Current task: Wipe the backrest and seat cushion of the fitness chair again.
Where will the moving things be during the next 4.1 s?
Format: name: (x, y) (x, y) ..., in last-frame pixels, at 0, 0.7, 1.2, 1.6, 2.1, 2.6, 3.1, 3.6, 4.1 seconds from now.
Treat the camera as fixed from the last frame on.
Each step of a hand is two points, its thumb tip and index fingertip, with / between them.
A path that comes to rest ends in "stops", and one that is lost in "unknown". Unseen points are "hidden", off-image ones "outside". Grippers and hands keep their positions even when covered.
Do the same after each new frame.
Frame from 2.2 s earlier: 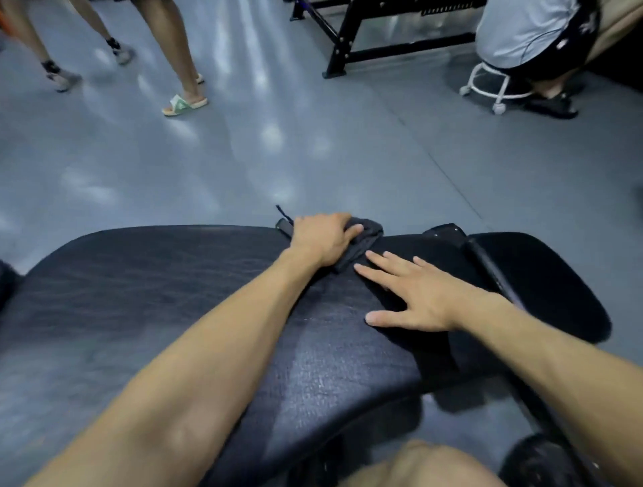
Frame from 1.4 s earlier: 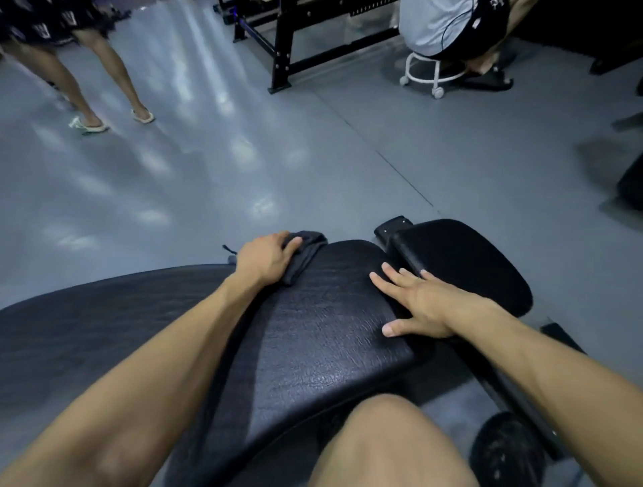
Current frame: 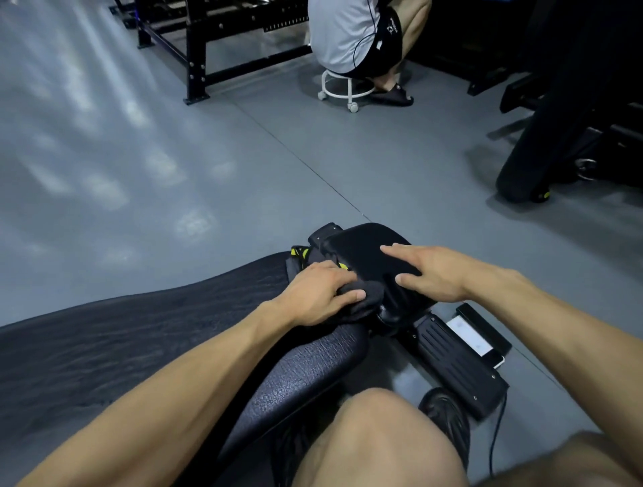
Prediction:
dark gray towel with yellow trim: (360, 291) (344, 226) (353, 226) (408, 235) (432, 274) (359, 272) (397, 297) (393, 355) (383, 340)
left hand: (362, 292)/(344, 295) (347, 223)/(333, 220) (355, 213)/(339, 220) (415, 229)/(401, 227) (447, 267)/(432, 262) (354, 233)/(358, 248) (336, 204)/(354, 243) (309, 346)/(324, 319) (269, 341)/(283, 348)
right hand: (397, 276)/(381, 243) (406, 277)/(395, 242) (421, 273)/(410, 241) (451, 271)/(443, 243) (459, 253)/(448, 240) (388, 248)/(381, 263) (437, 282)/(429, 280) (371, 312)/(375, 303) (383, 288)/(375, 280)

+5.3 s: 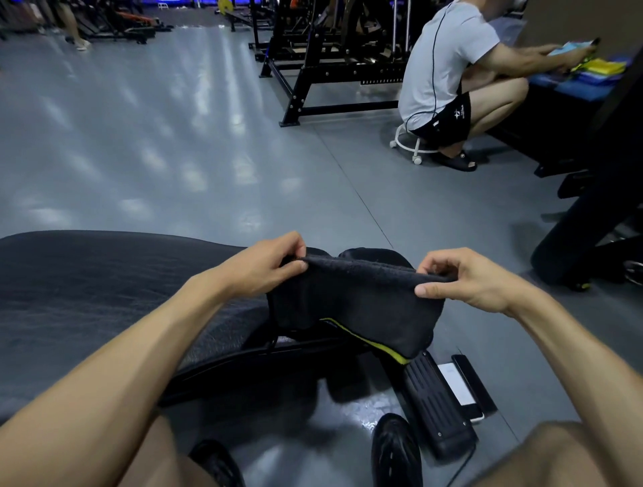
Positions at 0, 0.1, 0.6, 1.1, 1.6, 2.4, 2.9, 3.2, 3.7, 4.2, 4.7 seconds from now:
dark gray towel with yellow trim: (359, 299) (361, 298) (368, 291) (347, 282) (351, 274) (398, 293) (399, 275) (391, 292) (372, 276) (378, 254) (420, 292)
left hand: (304, 264)/(298, 261) (306, 260)/(305, 257) (319, 274)/(306, 272) (334, 246)/(335, 251) (341, 223)/(347, 230) (322, 299)/(318, 294) (314, 303)/(318, 294) stops
right hand: (417, 292)/(422, 286) (425, 286)/(431, 286) (430, 263)/(434, 253) (335, 259)/(341, 232) (355, 260)/(356, 222) (374, 316)/(382, 272) (384, 275)/(391, 252) (376, 314)/(369, 278) (357, 292)/(348, 267) (370, 251)/(373, 238) (411, 293)/(420, 273)

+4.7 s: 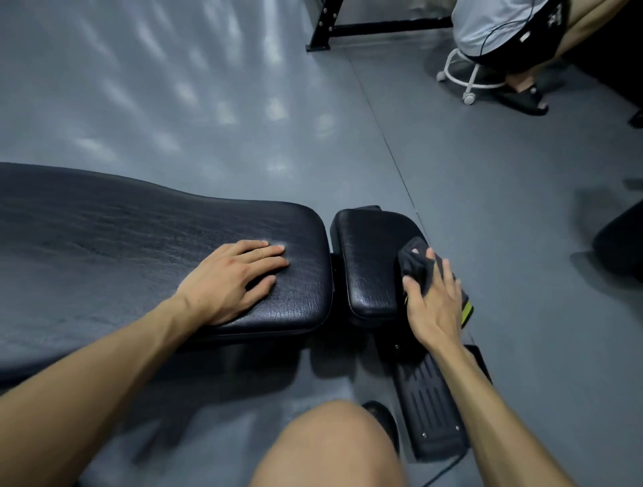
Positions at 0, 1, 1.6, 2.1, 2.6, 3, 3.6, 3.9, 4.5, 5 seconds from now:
dark gray towel with yellow trim: (424, 276) (211, 278) (129, 314) (34, 342) (76, 227) (112, 181) (28, 278) outside outside outside
left hand: (273, 278)/(284, 261) (30, 298)/(63, 287) (13, 333)/(45, 294) outside outside outside outside outside outside outside
right hand: (410, 278)/(430, 251) (194, 310)/(172, 268) (106, 358)/(82, 305) outside (36, 244)/(55, 202) (82, 181)/(108, 176) (8, 306)/(9, 259) outside outside outside

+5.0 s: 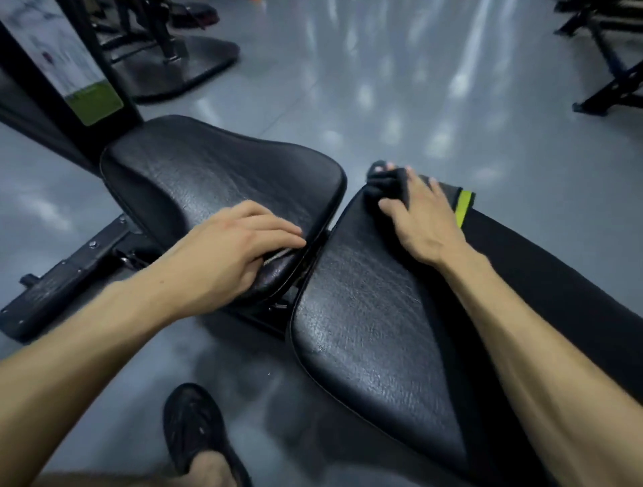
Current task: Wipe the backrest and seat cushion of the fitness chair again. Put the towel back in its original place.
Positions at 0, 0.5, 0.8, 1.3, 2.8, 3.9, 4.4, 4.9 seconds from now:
dark gray towel with yellow trim: (407, 196) (388, 203) (316, 320) (227, 222) (183, 230) (215, 133) outside hidden
left hand: (259, 251)/(300, 245) (247, 197)/(290, 191) (236, 177)/(279, 175) (145, 140)/(189, 121) (41, 97)/(67, 63) (196, 116)/(208, 116) outside unknown
right hand: (382, 203)/(383, 186) (367, 214)/(371, 180) (285, 371)/(269, 294) (203, 254)/(189, 199) (168, 276)/(137, 254) (211, 89)/(206, 120) outside unknown

